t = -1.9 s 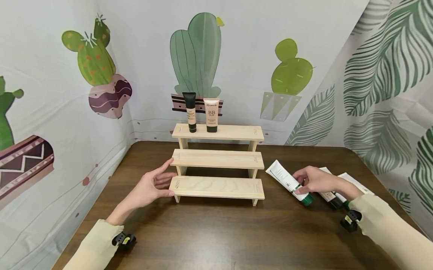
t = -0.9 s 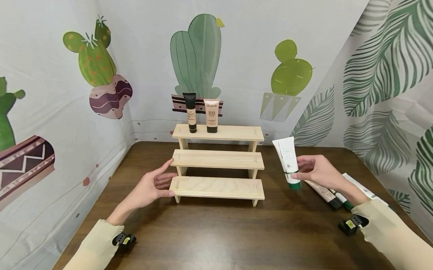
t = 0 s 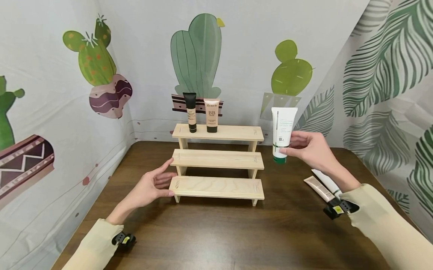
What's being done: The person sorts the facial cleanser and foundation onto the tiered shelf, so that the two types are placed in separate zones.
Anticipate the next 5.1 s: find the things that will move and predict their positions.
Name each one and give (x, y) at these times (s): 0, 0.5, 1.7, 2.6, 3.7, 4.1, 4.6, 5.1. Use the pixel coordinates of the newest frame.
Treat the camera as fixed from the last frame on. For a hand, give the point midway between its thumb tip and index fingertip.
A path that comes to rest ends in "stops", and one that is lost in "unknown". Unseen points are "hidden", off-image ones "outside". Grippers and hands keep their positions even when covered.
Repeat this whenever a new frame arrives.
white cleanser tube with green cap: (282, 134) (269, 118) (243, 108) (238, 108) stops
right hand: (282, 144) (268, 127) (242, 116) (239, 116) (238, 117) (238, 117) (243, 119) (265, 131)

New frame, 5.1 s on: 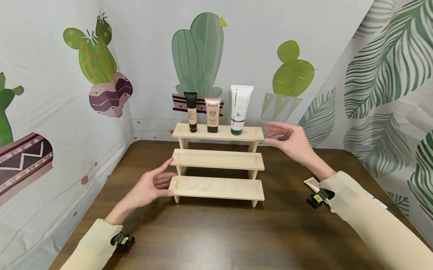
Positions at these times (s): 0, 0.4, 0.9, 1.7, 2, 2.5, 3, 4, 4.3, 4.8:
beige foundation tube with black cap: (313, 184) (313, 184) (313, 184) (313, 184) (313, 184) (313, 184) (313, 184) (315, 194) (310, 193) (310, 193)
right hand: (266, 132) (280, 150) (292, 167) (306, 178) (317, 177) (329, 189) (328, 192) (314, 192) (311, 191) (309, 192)

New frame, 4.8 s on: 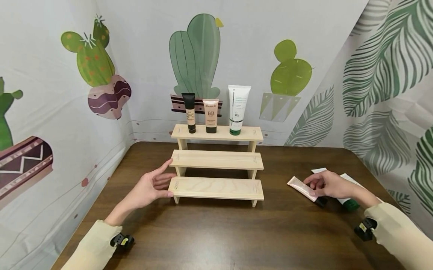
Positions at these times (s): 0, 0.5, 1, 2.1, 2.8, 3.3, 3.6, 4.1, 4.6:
beige foundation tube with black cap: (306, 191) (306, 192) (306, 193) (302, 193) (297, 188) (289, 184) (287, 180) (281, 172) (271, 165)
right hand: (309, 191) (310, 192) (310, 193) (306, 195) (299, 190) (292, 185) (290, 182) (284, 174) (275, 168)

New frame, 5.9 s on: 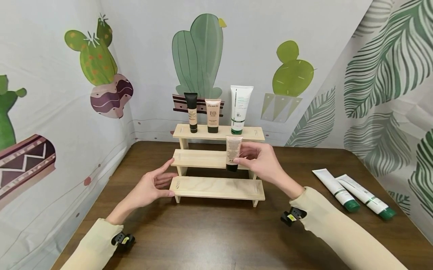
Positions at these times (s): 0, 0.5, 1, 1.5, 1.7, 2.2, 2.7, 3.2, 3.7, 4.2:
beige foundation tube with black cap: (233, 153) (211, 149) (196, 146) (191, 144) stops
right hand: (234, 155) (212, 150) (197, 146) (192, 145) (192, 144) (192, 144) (192, 145) (202, 146) (225, 153) (259, 166)

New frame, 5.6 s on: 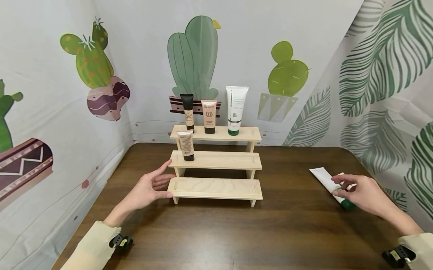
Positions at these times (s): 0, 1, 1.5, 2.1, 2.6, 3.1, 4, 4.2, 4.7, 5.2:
plain white cleanser tube with green cap: (332, 187) (332, 188) (323, 187) (318, 187) (313, 187) (309, 188) (307, 189) (305, 187) (304, 187) (300, 181)
right hand: (334, 187) (340, 191) (330, 190) (325, 188) (322, 189) (318, 189) (313, 193) (311, 193) (310, 198) (305, 190)

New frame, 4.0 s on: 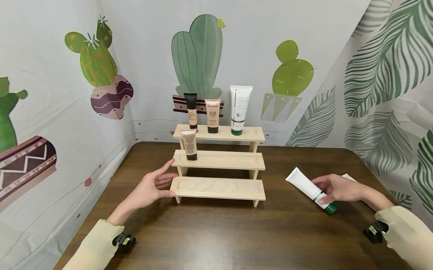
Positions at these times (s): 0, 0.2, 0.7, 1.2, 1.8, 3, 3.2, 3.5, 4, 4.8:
plain white cleanser tube with green cap: (311, 190) (309, 188) (308, 189) (304, 182) (298, 166) (241, 142) (233, 139) (223, 137) (216, 136) (213, 138)
right hand: (317, 194) (315, 194) (314, 199) (308, 191) (301, 175) (242, 150) (233, 147) (223, 145) (215, 143) (213, 146)

